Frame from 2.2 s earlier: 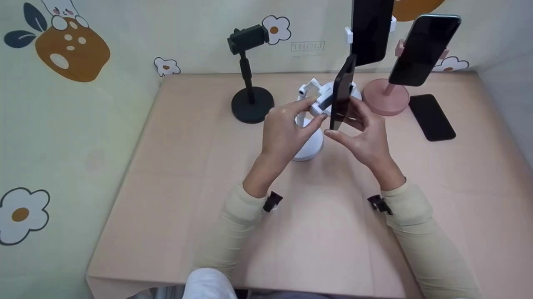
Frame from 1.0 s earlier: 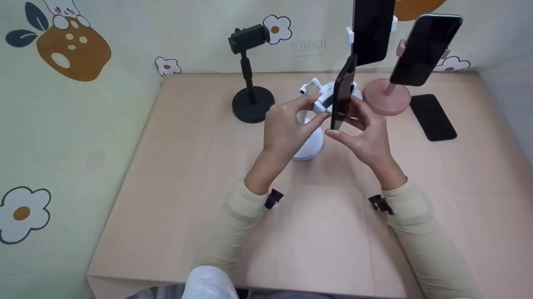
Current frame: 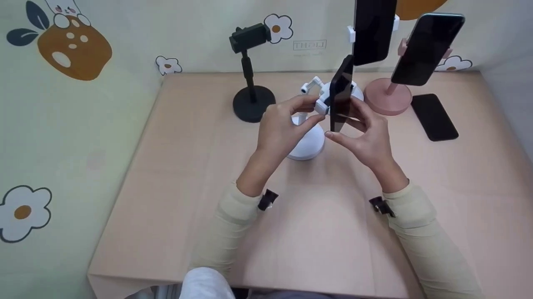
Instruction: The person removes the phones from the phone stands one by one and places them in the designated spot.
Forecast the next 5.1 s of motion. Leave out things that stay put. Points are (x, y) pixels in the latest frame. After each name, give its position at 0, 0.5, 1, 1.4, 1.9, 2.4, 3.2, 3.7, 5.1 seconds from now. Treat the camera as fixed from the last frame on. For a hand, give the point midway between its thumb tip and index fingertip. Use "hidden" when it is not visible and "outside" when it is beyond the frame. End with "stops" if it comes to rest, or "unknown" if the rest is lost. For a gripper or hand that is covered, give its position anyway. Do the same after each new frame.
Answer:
black smartphone: (341, 93) (345, 95) (353, 93) (356, 93) (356, 94) (357, 95) (359, 97) stops
left hand: (318, 110) (315, 111) (310, 111) (304, 109) (297, 109) (295, 110) (298, 110) (300, 114) (302, 119)
right hand: (331, 117) (337, 118) (343, 117) (346, 117) (346, 117) (347, 118) (349, 120) stops

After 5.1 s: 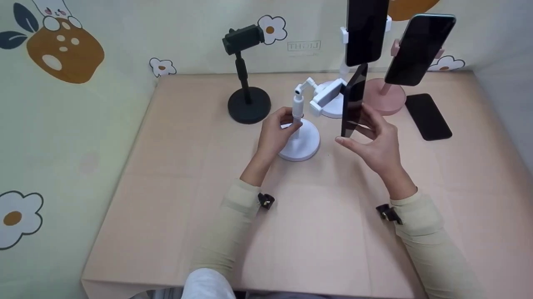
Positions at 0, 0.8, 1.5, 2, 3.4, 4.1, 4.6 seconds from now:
black smartphone: (354, 100) (355, 100) (358, 101) (367, 101) (394, 106) (400, 108) (405, 109)
white phone stand: (297, 116) (297, 116) (298, 110) (298, 103) (298, 95) (296, 92) (296, 90)
left hand: (297, 120) (297, 120) (298, 112) (299, 104) (297, 94) (295, 90) (295, 89)
right hand: (344, 123) (345, 123) (348, 124) (356, 124) (382, 128) unknown

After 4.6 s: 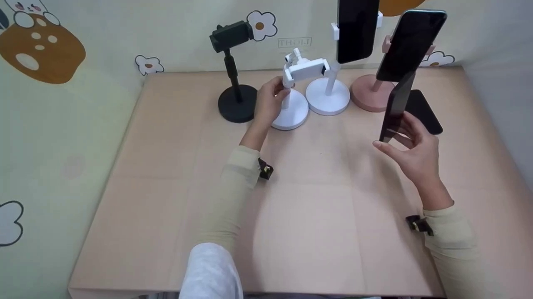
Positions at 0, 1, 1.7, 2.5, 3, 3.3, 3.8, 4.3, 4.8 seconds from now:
black smartphone: (396, 106) (416, 106) (440, 107) (450, 105) (428, 115) (417, 124) (400, 134) (398, 132) (394, 132)
right hand: (382, 129) (402, 130) (421, 130) (437, 126) (426, 133) (419, 141) (410, 152) (409, 154) (402, 154)

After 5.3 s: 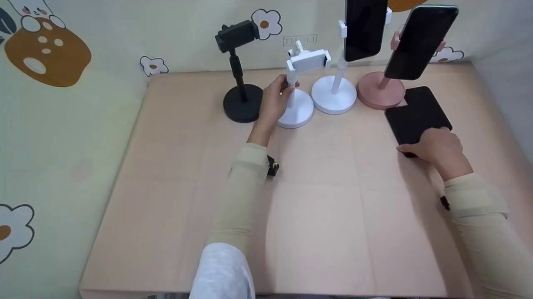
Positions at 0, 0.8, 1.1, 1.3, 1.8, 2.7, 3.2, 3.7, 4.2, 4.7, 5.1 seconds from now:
left hand: (291, 85) (290, 82) (289, 86) (288, 90) (288, 91) (303, 96) (298, 100) (295, 102) (292, 102) stops
right hand: (409, 153) (410, 150) (409, 151) (410, 151) (410, 138) (375, 116) (356, 95) (346, 73) (337, 64) (339, 61) (340, 60)

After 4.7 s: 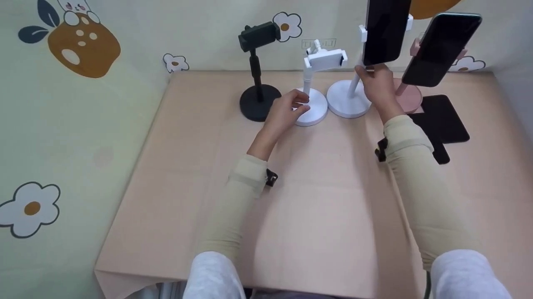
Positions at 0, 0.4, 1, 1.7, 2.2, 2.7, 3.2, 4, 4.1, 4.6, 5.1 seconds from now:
tall white phone stand: (359, 71) (360, 72) (365, 76) (367, 87) (357, 100) (340, 114) (329, 124) stops
green-edged smartphone: (387, 27) (387, 27) (402, 31) (409, 45) (400, 59) (377, 76) (361, 86) (358, 85) stops
left hand: (306, 104) (305, 106) (305, 107) (309, 108) (313, 109) (313, 108) (311, 109) (325, 119) (326, 121) stops
right hand: (357, 66) (358, 65) (362, 72) (360, 87) (348, 101) (331, 117) (320, 127) (324, 125) (329, 125) (366, 104) (356, 108)

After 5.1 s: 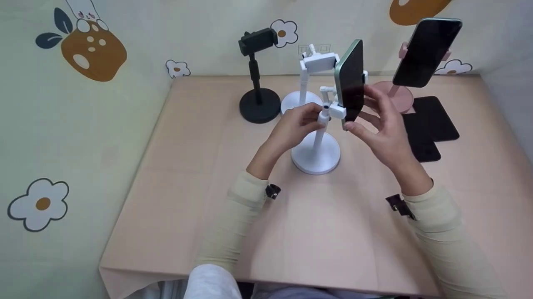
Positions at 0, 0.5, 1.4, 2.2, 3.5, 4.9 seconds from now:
green-edged smartphone: (350, 84) (350, 84) (349, 84) (349, 82) (350, 80) (374, 88)
left hand: (323, 122) (323, 122) (330, 114) (333, 121) (337, 107) (318, 115)
right hand: (350, 106) (342, 107) (342, 108) (345, 108) (344, 107) (368, 113)

